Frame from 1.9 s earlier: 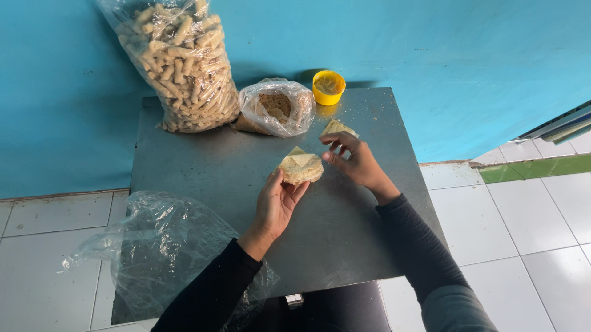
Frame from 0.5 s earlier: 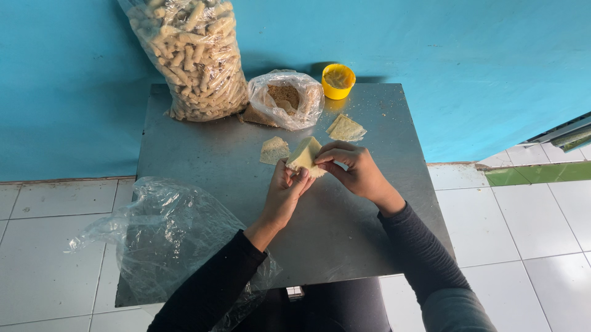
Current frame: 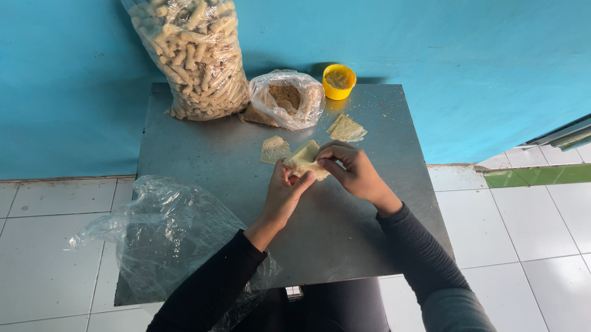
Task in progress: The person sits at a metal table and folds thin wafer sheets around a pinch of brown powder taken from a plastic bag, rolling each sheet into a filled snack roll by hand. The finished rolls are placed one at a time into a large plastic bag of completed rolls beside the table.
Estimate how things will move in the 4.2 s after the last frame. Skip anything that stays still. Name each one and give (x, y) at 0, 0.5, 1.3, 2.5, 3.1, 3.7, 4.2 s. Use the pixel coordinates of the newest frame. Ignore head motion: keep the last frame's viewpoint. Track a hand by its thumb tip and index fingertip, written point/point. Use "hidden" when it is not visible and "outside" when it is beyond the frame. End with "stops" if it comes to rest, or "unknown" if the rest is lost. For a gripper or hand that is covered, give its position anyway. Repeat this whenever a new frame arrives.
thin pale wrapper sheet: (306, 158) (301, 159) (342, 129) (349, 133) stops
left hand: (307, 171)/(302, 159) (305, 169)/(298, 164) (295, 164)/(293, 162) (311, 175)/(304, 164) (309, 176)/(302, 159) (307, 175)/(304, 162) (302, 171)/(298, 162)
right hand: (321, 163)/(320, 160) (314, 177)/(312, 167) (348, 141)/(343, 136) (318, 176)/(316, 166) (321, 170)/(315, 168) (312, 173)/(314, 166) (310, 168)/(310, 160)

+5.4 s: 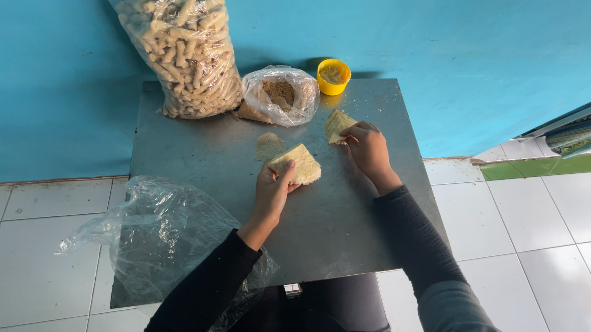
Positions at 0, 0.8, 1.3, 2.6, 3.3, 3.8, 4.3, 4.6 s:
stack of thin pale wrapper sheets: (297, 165) (309, 169) (313, 173) (298, 157) (296, 156) (295, 158) (294, 165) (304, 172)
ragged pale wrapper sheet: (296, 163) (307, 154) (277, 146) stops
thin pale wrapper sheet: hidden hidden hidden (298, 155) (296, 154) (295, 155) (293, 159) (313, 158)
left hand: (291, 161)/(291, 160) (307, 173)/(302, 161) (305, 172)/(307, 166) (296, 166)/(297, 154) (305, 170)/(298, 154) (299, 166)/(294, 153) (299, 165)/(295, 160) (298, 165)/(296, 160)
right hand: (346, 139)/(342, 133) (324, 151)/(322, 149) (316, 147)/(309, 132) (314, 172)/(311, 165) (310, 175)/(309, 166) (310, 171)/(310, 165) (305, 179)/(305, 163) (325, 149)/(321, 146)

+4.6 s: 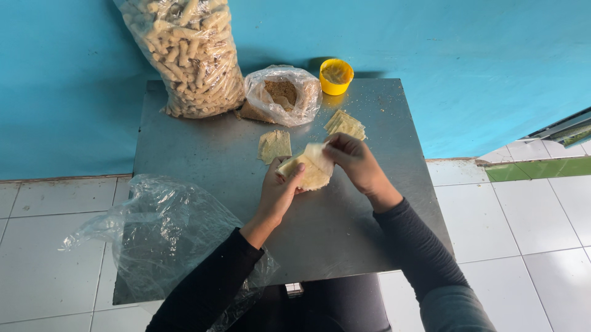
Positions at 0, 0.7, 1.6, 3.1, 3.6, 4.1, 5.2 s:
thin pale wrapper sheet: (315, 158) (343, 129) (344, 132) (350, 137) (350, 137) hidden hidden
thin pale wrapper sheet: hidden (303, 167) (303, 165) (301, 156) (368, 118) (346, 137) (354, 139)
right hand: (327, 149)/(323, 146) (348, 145)/(347, 140) (347, 148)/(344, 142) (308, 175)/(309, 167) (367, 122)/(367, 119) (353, 151)/(347, 147) (314, 173)/(313, 167)

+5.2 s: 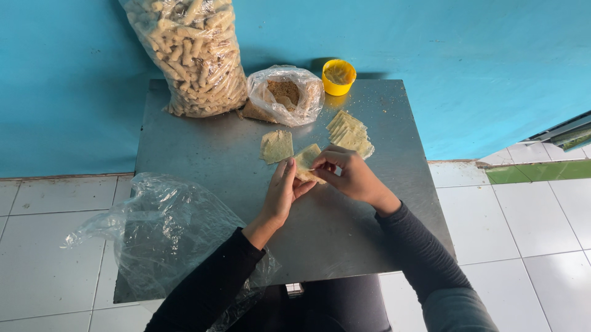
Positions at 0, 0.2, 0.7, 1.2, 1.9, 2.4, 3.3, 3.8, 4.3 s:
thin pale wrapper sheet: (308, 160) (307, 159) (349, 136) (348, 143) (359, 146) (359, 146) hidden hidden hidden
thin pale wrapper sheet: hidden hidden (307, 163) (307, 163) (309, 157) (305, 160) (348, 146) (349, 151) (359, 153)
left hand: (291, 160)/(305, 160) (307, 168)/(304, 158) (300, 166)/(299, 157) (301, 165)/(299, 157) (292, 159)/(304, 156) (305, 167)/(301, 157) (299, 165)/(299, 158) (300, 164)/(301, 159) (314, 175)/(307, 159)
right hand: (316, 174)/(314, 167) (322, 163)/(320, 159) (361, 145)/(357, 144) (354, 154)/(351, 154) (315, 182)/(315, 168) (317, 163)/(315, 162) (357, 156)/(355, 152) (351, 167)/(351, 156) (318, 174)/(319, 169)

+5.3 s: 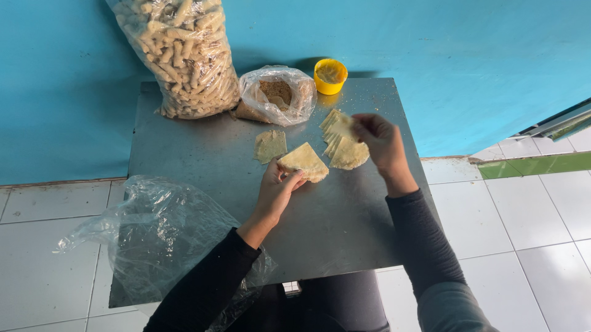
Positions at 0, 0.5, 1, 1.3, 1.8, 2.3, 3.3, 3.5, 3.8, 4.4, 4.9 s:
stack of thin pale wrapper sheets: (305, 163) (305, 164) (305, 163) (305, 164) (305, 164) (303, 160) (301, 170) (299, 167) (299, 168) (299, 174) (290, 180)
thin pale wrapper sheet: (345, 127) (344, 151) (344, 152) (344, 159) (345, 158) (351, 156) (351, 156) (351, 156) hidden hidden hidden
thin pale wrapper sheet: (305, 162) (305, 163) (305, 163) (305, 163) (305, 163) (302, 157) (332, 144) (352, 134) (344, 154) stops
left hand: (300, 170)/(295, 157) (301, 170)/(296, 157) (301, 170)/(296, 157) (302, 171)/(297, 157) (302, 171)/(297, 158) (300, 168)/(301, 154) (297, 165)/(292, 160) (292, 162)/(288, 157) (294, 164)/(290, 158) (296, 165)/(290, 159) (291, 169)/(281, 157)
right hand: (354, 127)/(351, 118) (352, 160)/(351, 156) (350, 163)/(350, 158) (340, 173)/(334, 158) (333, 172)/(334, 152) (313, 170)/(314, 162) (337, 144)/(333, 141) (356, 141)/(359, 135) (356, 161)/(355, 158) (353, 157)/(353, 152) (355, 156)/(354, 154)

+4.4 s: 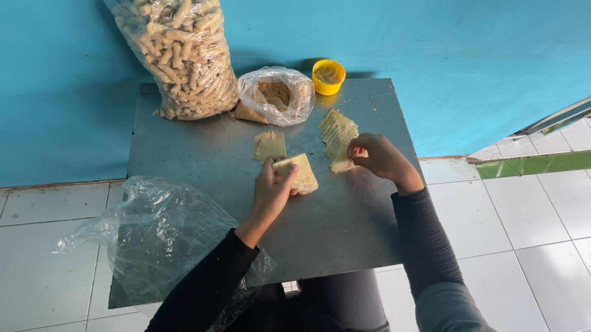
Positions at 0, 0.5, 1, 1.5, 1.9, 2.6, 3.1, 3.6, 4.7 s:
stack of thin pale wrapper sheets: (297, 174) (289, 180) (273, 175) (273, 175) (273, 175) (285, 180) (315, 145) stops
thin pale wrapper sheet: hidden hidden hidden hidden hidden hidden (305, 134) (310, 140) (327, 144)
left hand: (295, 165)/(289, 159) (290, 169)/(279, 157) (322, 180)/(313, 173) (325, 164)/(315, 155) (301, 155)/(292, 151) (280, 173)/(273, 157) (304, 146)/(299, 129) (313, 154)/(309, 139) (308, 149)/(310, 142)
right hand: (352, 158)/(351, 153) (353, 156)/(352, 154) (343, 164)/(341, 151) (327, 158)/(328, 154) (323, 159)/(327, 154) (329, 150)/(331, 147) (318, 136)/(322, 126) (320, 151)/(321, 142) (336, 137)/(335, 133)

